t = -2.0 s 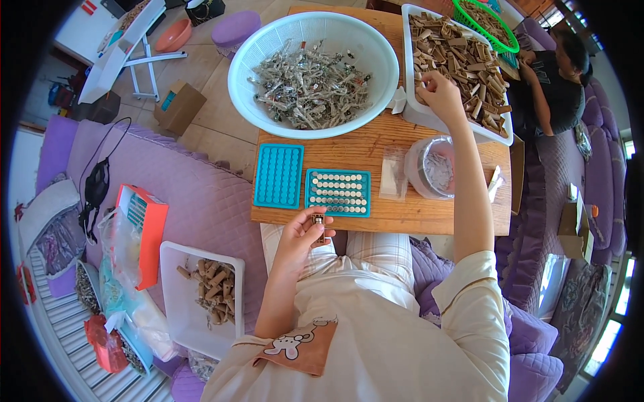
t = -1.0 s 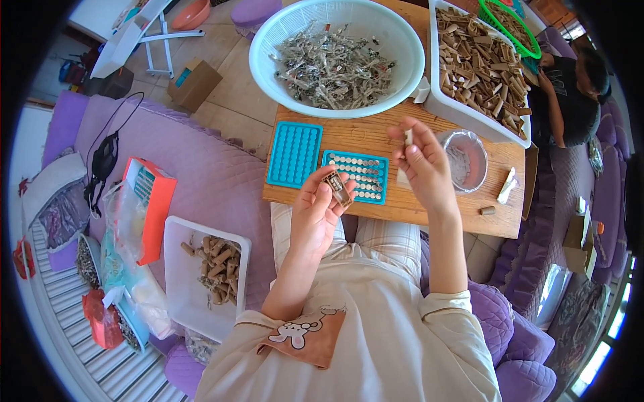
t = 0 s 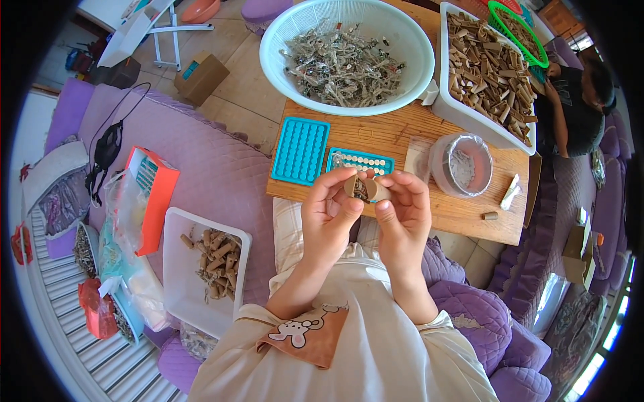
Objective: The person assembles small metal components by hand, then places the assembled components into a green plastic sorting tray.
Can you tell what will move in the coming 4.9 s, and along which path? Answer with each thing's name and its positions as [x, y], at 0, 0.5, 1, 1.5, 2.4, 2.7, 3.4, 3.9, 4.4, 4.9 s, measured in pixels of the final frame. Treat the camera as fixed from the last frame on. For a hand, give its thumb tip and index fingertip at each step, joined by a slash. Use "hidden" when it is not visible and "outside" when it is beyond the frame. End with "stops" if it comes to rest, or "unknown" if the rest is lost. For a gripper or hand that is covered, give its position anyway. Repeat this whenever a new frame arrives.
brown casing with metal insert: [356, 188] [351, 194] [347, 199] [364, 197] [357, 195] [360, 197] [374, 214] [364, 209] stops
brown half-shell cover: [377, 191] [359, 199] [350, 202] [367, 200] hidden hidden hidden hidden hidden hidden
small clear plastic tab: hidden hidden hidden hidden hidden hidden [433, 185] [377, 202] stops
left hand: [360, 202]/[351, 171] [364, 209]/[360, 174] [324, 204]/[353, 182] [341, 197]/[371, 177] [348, 201]/[358, 176] [353, 203]/[361, 178] [371, 224]/[379, 200] [348, 199]/[370, 186] [352, 191]/[374, 184] [356, 193]/[378, 187]
right hand: [381, 201]/[395, 175] [350, 210]/[368, 191] [343, 218]/[360, 200] [365, 209]/[372, 200] [459, 167]/[460, 164] [455, 164]/[457, 160] [441, 191]/[445, 186] [392, 209]/[394, 206] stops

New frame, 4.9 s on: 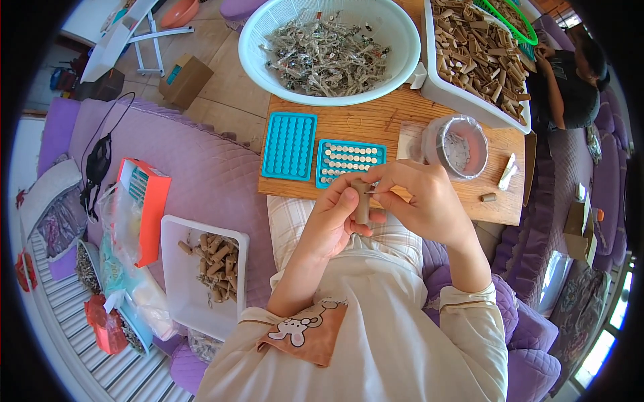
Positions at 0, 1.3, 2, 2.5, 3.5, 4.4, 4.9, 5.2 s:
brown casing with metal insert: [360, 201] [363, 200] [370, 198] [369, 198] [389, 239] hidden hidden hidden
left hand: [348, 185]/[370, 177] [355, 182]/[372, 179] [357, 177]/[381, 181] [359, 180]/[377, 178] [379, 292]/[380, 213] [251, 226]/[253, 227] [217, 260]/[207, 260] [251, 152]/[247, 140]
right hand: [387, 195]/[389, 192] [383, 188]/[383, 186] [386, 185]/[384, 181] [383, 185]/[379, 181] [393, 248]/[373, 231] [358, 209]/[344, 185] [476, 80]/[478, 74] [457, 85]/[464, 68]

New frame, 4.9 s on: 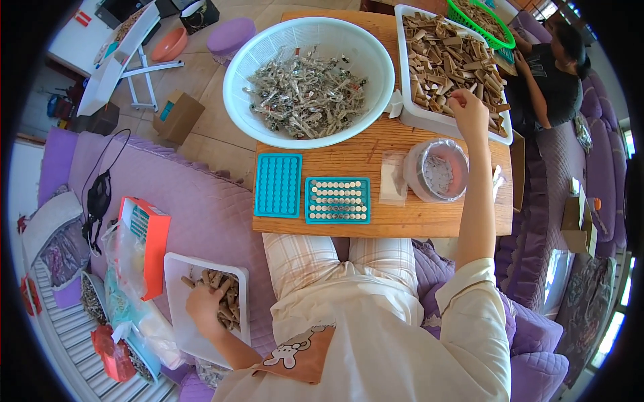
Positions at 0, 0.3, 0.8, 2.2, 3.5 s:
brown half-shell casing piece: hidden [440, 89] [462, 91] [469, 92] [472, 96]
small clear and metal component: hidden hidden hidden [291, 87] [261, 2]
left hand: [219, 293]/[210, 294] [242, 197]/[237, 185] [286, 92]/[283, 91] [289, 78]/[287, 87] [255, 5]/outside
right hand: [452, 99]/[455, 93] [435, 107]/[440, 88] [460, 94]/[459, 86] [464, 94]/[467, 88] [476, 91]/[470, 87]

